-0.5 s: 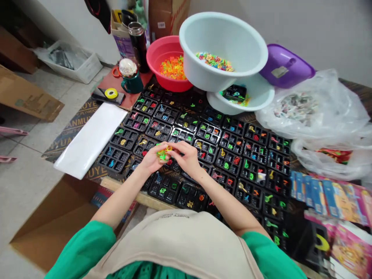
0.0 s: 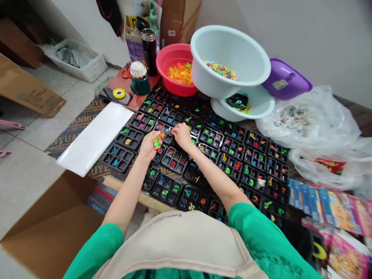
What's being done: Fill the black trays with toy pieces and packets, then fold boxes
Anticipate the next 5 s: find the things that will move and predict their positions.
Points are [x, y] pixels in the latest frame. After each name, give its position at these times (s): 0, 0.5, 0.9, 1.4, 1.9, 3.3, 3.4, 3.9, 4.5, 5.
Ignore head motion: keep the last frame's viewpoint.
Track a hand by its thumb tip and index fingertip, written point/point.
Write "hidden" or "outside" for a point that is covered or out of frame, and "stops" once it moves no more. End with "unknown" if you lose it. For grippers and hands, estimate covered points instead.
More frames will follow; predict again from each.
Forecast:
handful of orange, yellow and green toy pieces: [158, 141] [165, 136] [165, 136] [166, 135] [163, 134] [152, 132] [155, 134] [158, 134] [157, 148] [152, 131]
left hand: [161, 131]/[158, 133] [170, 127]/[168, 131] [174, 134]/[171, 136] [176, 136]/[172, 136] [162, 124]/[165, 125] [152, 122]/[154, 122] [154, 122]/[154, 124] [161, 124]/[162, 129] [160, 149]/[165, 154] [150, 118]/[151, 124]
right hand: [172, 131]/[170, 132] [173, 121]/[173, 121] [165, 124]/[164, 122] [167, 129]/[164, 132] [189, 99]/[186, 101] [150, 119]/[149, 116] [151, 126]/[151, 126] [153, 112]/[156, 114] [133, 137]/[134, 138] [148, 124]/[146, 123]

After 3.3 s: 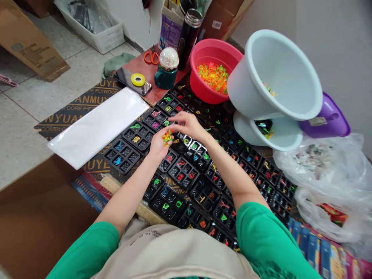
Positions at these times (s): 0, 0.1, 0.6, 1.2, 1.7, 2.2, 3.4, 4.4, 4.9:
handful of orange, yellow and green toy pieces: [167, 137] [169, 140] [175, 142] [176, 167] [169, 138] [171, 137] [175, 142] hidden hidden
left hand: [170, 126]/[171, 127] [173, 127]/[172, 129] [182, 132]/[181, 138] [183, 171]/[184, 174] [170, 121]/[170, 129] [172, 123]/[176, 127] [175, 129]/[180, 135] unknown
right hand: [169, 123]/[168, 118] [169, 133]/[168, 131] [175, 116]/[176, 118] [143, 137]/[143, 138] [169, 130]/[166, 129] [120, 156]/[123, 160] outside outside outside

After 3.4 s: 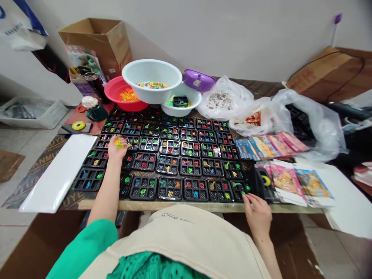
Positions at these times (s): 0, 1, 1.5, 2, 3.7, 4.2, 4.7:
bunch of red and yellow packets: hidden hidden hidden hidden hidden [255, 122] [239, 172]
right hand: [242, 195]/[242, 195] [253, 197]/[249, 194] [254, 198]/[252, 193] [255, 200]/[255, 195] [255, 207]/[259, 196] [256, 204]/[256, 198] [250, 196]/[263, 184]

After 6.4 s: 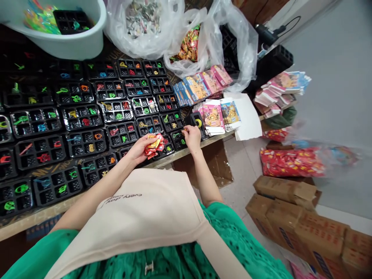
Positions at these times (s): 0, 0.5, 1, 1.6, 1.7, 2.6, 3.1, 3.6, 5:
bunch of red and yellow packets: [154, 146] [156, 143] [150, 130] [148, 120] [146, 117] [138, 102] [133, 99] [123, 96] [122, 93]
small red packet: hidden hidden hidden [157, 109] [166, 96] stops
small orange and yellow packet: hidden hidden hidden hidden hidden hidden [132, 86] [156, 57] [154, 61]
left hand: [158, 139]/[157, 136] [160, 141]/[159, 133] [153, 126]/[152, 122] [152, 115]/[150, 113] [150, 111]/[148, 110] [138, 94]/[138, 94] [137, 89]/[135, 90] [122, 86]/[125, 86] [125, 86]/[123, 86]
right hand: [183, 129]/[182, 128] [159, 134]/[160, 133] [173, 111]/[173, 108] [158, 103]/[157, 105] [165, 94]/[163, 95] [165, 72]/[162, 72] [131, 80]/[133, 83] [153, 56]/[153, 53] [138, 74]/[137, 75]

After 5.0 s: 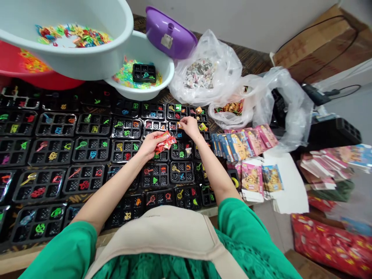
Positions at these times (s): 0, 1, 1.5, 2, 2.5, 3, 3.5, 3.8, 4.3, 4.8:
bunch of red and yellow packets: [165, 142] [160, 157] [167, 185] [159, 207] [137, 203] [140, 201] [133, 181] [139, 181] [140, 160] [138, 149]
small red packet: hidden hidden [175, 176] [184, 191] [189, 191] stops
small orange packet: hidden hidden hidden hidden hidden [150, 191] [154, 167] stops
left hand: [170, 137]/[168, 134] [164, 153]/[164, 147] [176, 184]/[172, 174] [166, 203]/[169, 195] [143, 195]/[145, 189] [147, 200]/[146, 186] [137, 174]/[136, 170] [147, 172]/[144, 167] [144, 157]/[144, 148] [140, 136]/[139, 138]
right hand: [181, 121]/[179, 121] [187, 151]/[186, 152] [179, 177]/[177, 175] [184, 192]/[184, 187] [162, 191]/[159, 193] [149, 191]/[150, 192] [157, 164]/[155, 162] [147, 166]/[146, 164] [145, 145]/[146, 142] [147, 131]/[147, 129]

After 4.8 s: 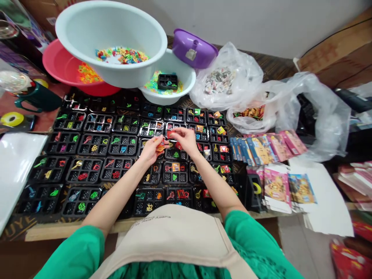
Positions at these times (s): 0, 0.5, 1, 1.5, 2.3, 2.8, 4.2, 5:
bunch of red and yellow packets: [162, 147] [162, 139] [161, 133] [155, 134] [136, 127] [143, 132] hidden hidden
small red packet: [171, 135] [175, 130] [179, 125] hidden hidden hidden hidden hidden
left hand: [165, 135]/[164, 138] [166, 132]/[165, 133] [158, 128]/[164, 126] [155, 130]/[158, 125] [136, 124]/[132, 122] [140, 127]/[138, 126] [247, 134]/[250, 135] [243, 118]/[245, 115]
right hand: [171, 132]/[170, 130] [165, 129]/[165, 129] [173, 106]/[175, 104] [158, 107]/[158, 106] [154, 119]/[151, 117] [143, 130]/[141, 126] [243, 209]/[241, 204] [243, 212]/[244, 208]

